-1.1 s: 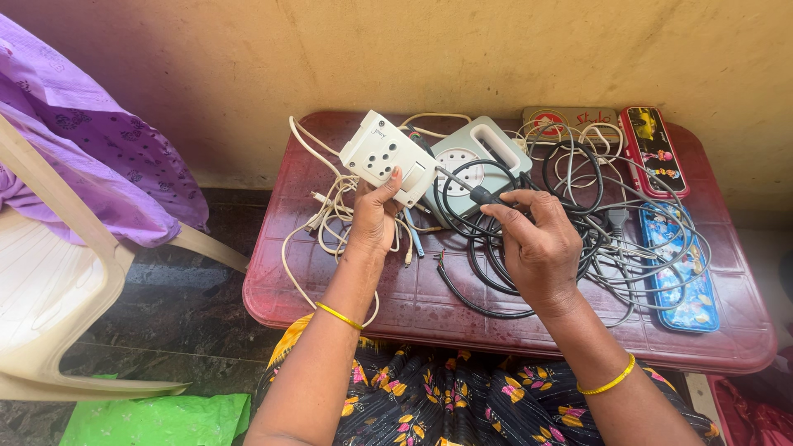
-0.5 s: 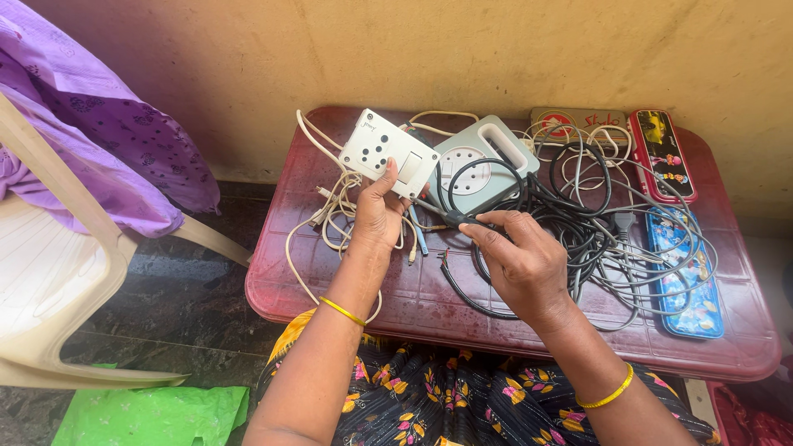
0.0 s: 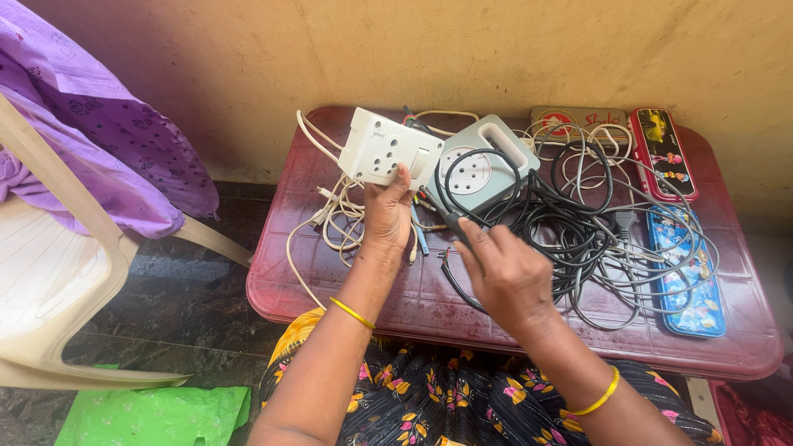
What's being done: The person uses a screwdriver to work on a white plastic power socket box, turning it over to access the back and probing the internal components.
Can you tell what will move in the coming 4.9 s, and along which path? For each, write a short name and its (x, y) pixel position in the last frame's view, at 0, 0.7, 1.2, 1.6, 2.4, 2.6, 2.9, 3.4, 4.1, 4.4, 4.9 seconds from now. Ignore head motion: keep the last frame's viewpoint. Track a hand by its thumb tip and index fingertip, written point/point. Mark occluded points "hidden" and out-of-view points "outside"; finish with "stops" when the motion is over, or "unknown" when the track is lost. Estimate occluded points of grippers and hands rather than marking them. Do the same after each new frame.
white plastic power socket box: (389, 151) (384, 152) (391, 152) (400, 155) (397, 154) (399, 154) (398, 156) (431, 173) (436, 173) stops
black-handled screwdriver: (458, 227) (458, 221) (510, 187) (502, 191) (496, 196) (498, 194) (502, 193) (507, 194) (508, 193) (506, 194) (522, 187)
left hand: (404, 168)/(393, 147) (398, 163)/(386, 147) (398, 163)/(395, 141) (405, 168)/(406, 149) (405, 168)/(401, 148) (409, 170)/(408, 149) (406, 171)/(401, 152) (442, 195)/(435, 168) (446, 196)/(438, 169) (450, 200)/(438, 167) (447, 192)/(441, 170)
right hand: (458, 244)/(464, 218) (464, 235)/(465, 215) (510, 203)/(522, 180) (502, 209)/(514, 185) (500, 214)/(507, 189) (504, 213)/(510, 190) (508, 213)/(518, 191) (514, 214)/(529, 194) (514, 215)/(527, 193) (513, 213)/(527, 192) (536, 199)/(525, 188)

